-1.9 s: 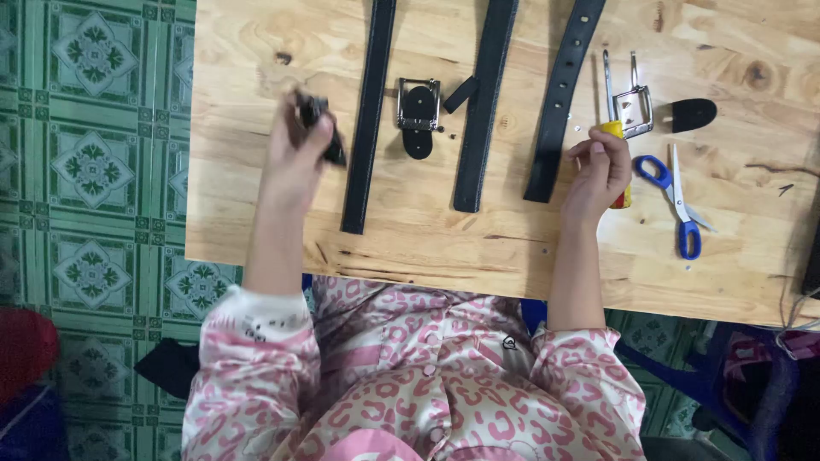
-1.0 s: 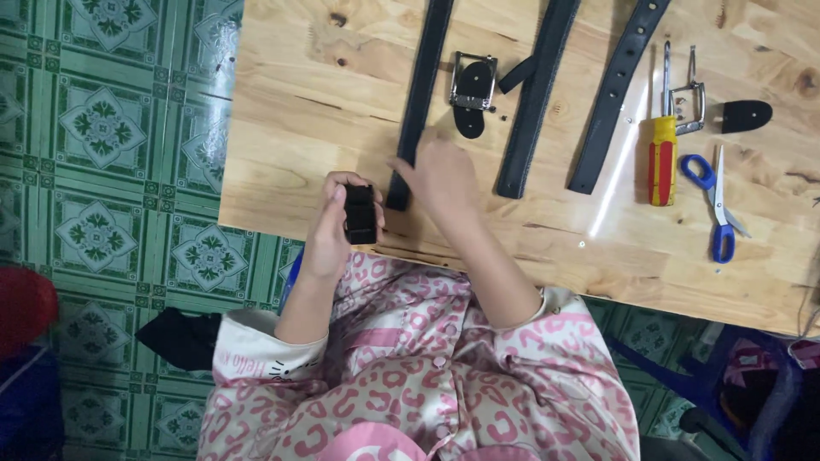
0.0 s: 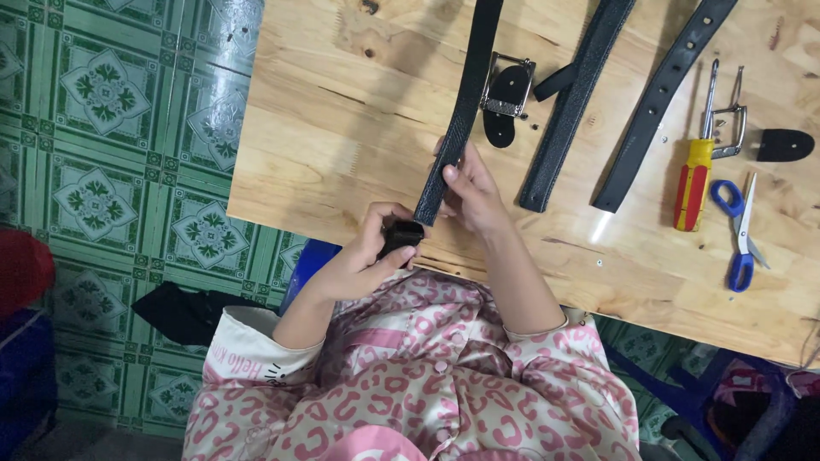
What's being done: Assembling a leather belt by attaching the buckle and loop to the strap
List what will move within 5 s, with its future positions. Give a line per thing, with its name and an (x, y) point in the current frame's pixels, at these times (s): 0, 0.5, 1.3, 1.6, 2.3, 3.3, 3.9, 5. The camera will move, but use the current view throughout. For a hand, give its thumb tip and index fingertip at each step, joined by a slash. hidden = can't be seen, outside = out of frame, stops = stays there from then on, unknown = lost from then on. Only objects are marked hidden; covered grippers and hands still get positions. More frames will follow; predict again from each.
black clamp buckle: (400, 239) (394, 230) (396, 217) (395, 210) (408, 221) (413, 220) (405, 232) (406, 214)
left hand: (409, 248)/(414, 216) (404, 231)/(393, 204) (414, 218)/(390, 189) (418, 208)/(392, 182) (389, 192)/(403, 188) (403, 184)/(405, 185) (405, 191)/(428, 208) (407, 212)/(398, 187)
right hand: (447, 167)/(440, 150) (436, 158)/(432, 143) (430, 164)/(429, 141) (422, 166)/(422, 139) (432, 168)/(432, 149) (438, 167)/(437, 144) (438, 165)/(439, 148) (442, 167)/(443, 146)

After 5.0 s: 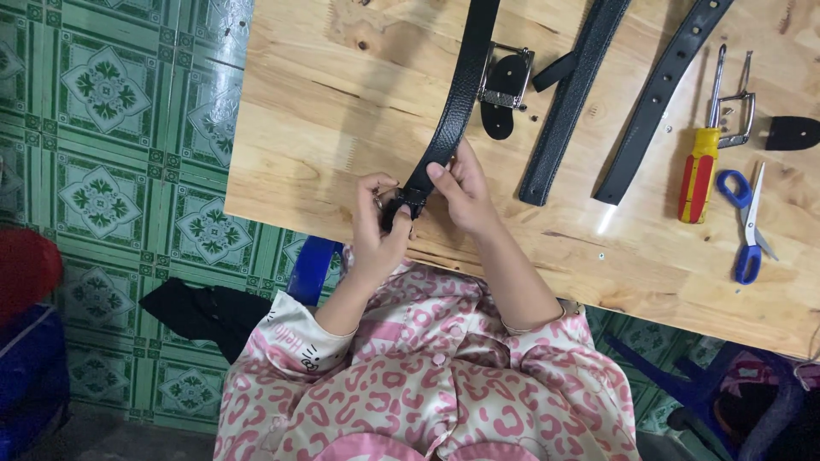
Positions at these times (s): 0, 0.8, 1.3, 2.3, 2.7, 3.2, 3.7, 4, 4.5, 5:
black clamp buckle: (401, 211) (409, 225) (408, 221) (414, 225) (414, 222) (412, 224) (418, 226) (417, 232) (426, 240) (427, 250)
narrow textured black belt strap: (460, 97) (460, 100) (452, 98) (448, 102) (446, 105) (439, 103) (438, 104) (450, 105) (456, 112) (461, 119)
left hand: (402, 209)/(393, 184) (416, 183)/(427, 220) (408, 216)/(410, 192) (426, 226)/(415, 205) (423, 227)/(419, 206) (427, 221)/(420, 204) (429, 222)/(422, 196) (430, 230)/(424, 213) (425, 237)/(427, 220) (434, 251)/(438, 233)
right hand: (438, 163)/(439, 141) (444, 163)/(450, 133) (434, 163)/(435, 138) (435, 164)/(432, 144) (432, 165)/(429, 143) (423, 162)/(421, 133) (427, 167)/(426, 138) (421, 162)/(419, 151) (435, 230)/(418, 203) (442, 243)/(426, 205)

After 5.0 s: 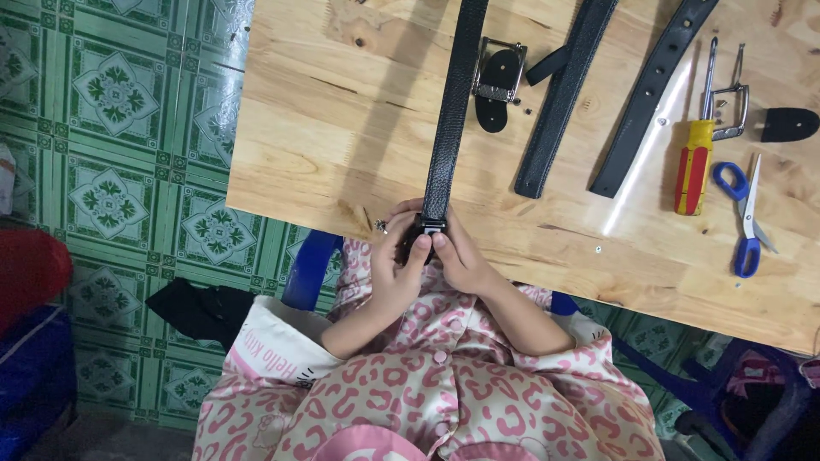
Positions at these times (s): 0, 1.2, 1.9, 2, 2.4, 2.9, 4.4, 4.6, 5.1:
black clamp buckle: (422, 237) (422, 244) (420, 242) (420, 243) (382, 232) (357, 193) (360, 179) stops
narrow textured black belt strap: (452, 108) (448, 109) (460, 105) (454, 105) (422, 92) (405, 69) (391, 56) stops
left hand: (427, 236)/(431, 219) (443, 243)/(430, 223) (431, 237)/(432, 226) (428, 236)/(431, 227) (390, 222)/(396, 220) (391, 211)/(346, 150) (471, 142)/(484, 166) (495, 142)/(503, 168) (564, 84)/(559, 53)
right hand: (436, 230)/(421, 194) (438, 232)/(420, 203) (441, 182)/(414, 197) (436, 184)/(416, 202) (463, 190)/(447, 160) (649, 165)/(624, 157) (683, 124)/(663, 116) (668, 119)/(664, 124) (663, 122)/(659, 125)

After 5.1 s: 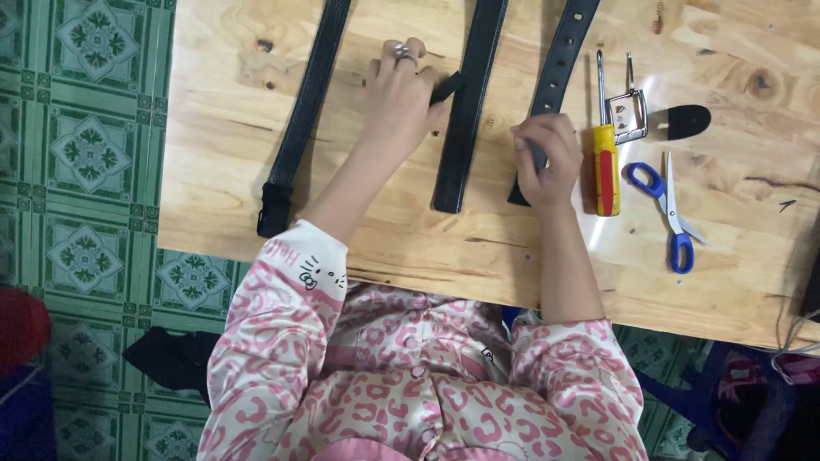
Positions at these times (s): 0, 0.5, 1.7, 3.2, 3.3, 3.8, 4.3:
wide stitched black belt strap: (466, 105) (466, 105) (483, 100) (480, 110) (476, 109) (468, 107) (466, 104)
black leather keeper loop: (446, 87) (445, 201) (456, 199) (477, 125) (476, 118) (465, 104) (465, 105)
left hand: (446, 108)/(435, 80) (448, 208)/(438, 173) (452, 206)/(455, 197) (460, 212)/(473, 202) (456, 211)/(471, 201) (444, 194)/(462, 194) (408, 138)/(414, 115)
right hand: (519, 133)/(518, 135) (479, 163)/(469, 153) (478, 192)/(484, 175) (511, 123)/(488, 113) (509, 119)/(495, 98) (485, 121)/(475, 113) (526, 122)/(516, 147)

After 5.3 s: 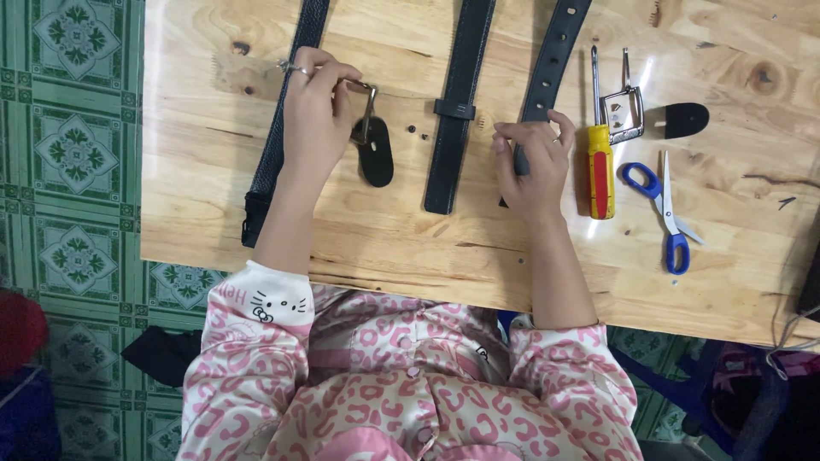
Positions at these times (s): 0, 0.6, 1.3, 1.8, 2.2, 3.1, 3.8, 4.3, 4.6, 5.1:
silver buckle frame: (356, 111) (408, 152) (442, 168) (455, 170) (462, 218) (447, 227) (452, 217) (452, 216) (466, 212) (462, 219)
black oval leather tab: (373, 150) (373, 150) (373, 150) (385, 178) (413, 204) (424, 219) (416, 220) (416, 220) (422, 224) (434, 228)
left hand: (336, 84)/(357, 78) (388, 127)/(402, 111) (397, 170)/(394, 143) (379, 166)/(372, 169) (406, 187)/(410, 186) (416, 200)/(425, 195) (435, 229)/(422, 202) (434, 226)/(425, 200) (414, 213)/(424, 186) (426, 214)/(435, 208)
right hand: (504, 134)/(498, 137) (439, 196)/(436, 166) (461, 174)/(446, 162) (462, 184)/(461, 162) (476, 210)/(476, 217) (453, 229)/(449, 221) (447, 217)/(435, 175) (447, 210)/(441, 209) (457, 210)/(462, 195) (452, 208)/(450, 191)

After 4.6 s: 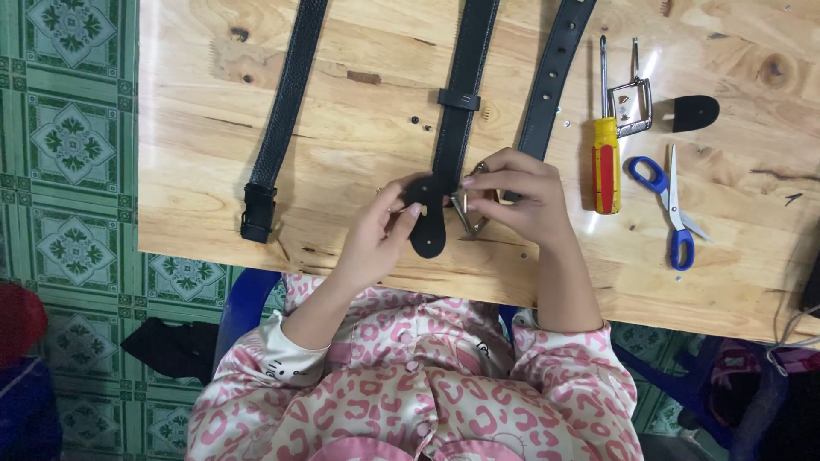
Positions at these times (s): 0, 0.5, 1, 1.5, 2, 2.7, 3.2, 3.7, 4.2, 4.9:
silver buckle frame: (471, 205) (467, 212) (459, 216) (457, 211) (448, 191) (448, 167) (461, 153) (461, 161) (429, 202) (434, 214)
black oval leather tab: (425, 216) (438, 221) (436, 221) (444, 231) (436, 229) (434, 229) (417, 214) (417, 223) (420, 230) (433, 230)
left hand: (418, 205)/(428, 177) (430, 206)/(439, 200) (427, 209)/(436, 207) (439, 216)/(439, 206) (427, 216)/(425, 202) (437, 219)/(439, 206) (409, 201)/(400, 182) (410, 208)/(402, 191) (409, 213)/(397, 198) (417, 219)/(407, 212)
right hand: (462, 202)/(467, 186) (457, 200)/(455, 183) (461, 208)/(459, 187) (462, 196)/(454, 178) (457, 225)/(447, 185) (478, 171)/(468, 174) (476, 179)/(469, 178) (470, 192)/(464, 186) (453, 197)/(447, 187) (466, 203)/(456, 200)

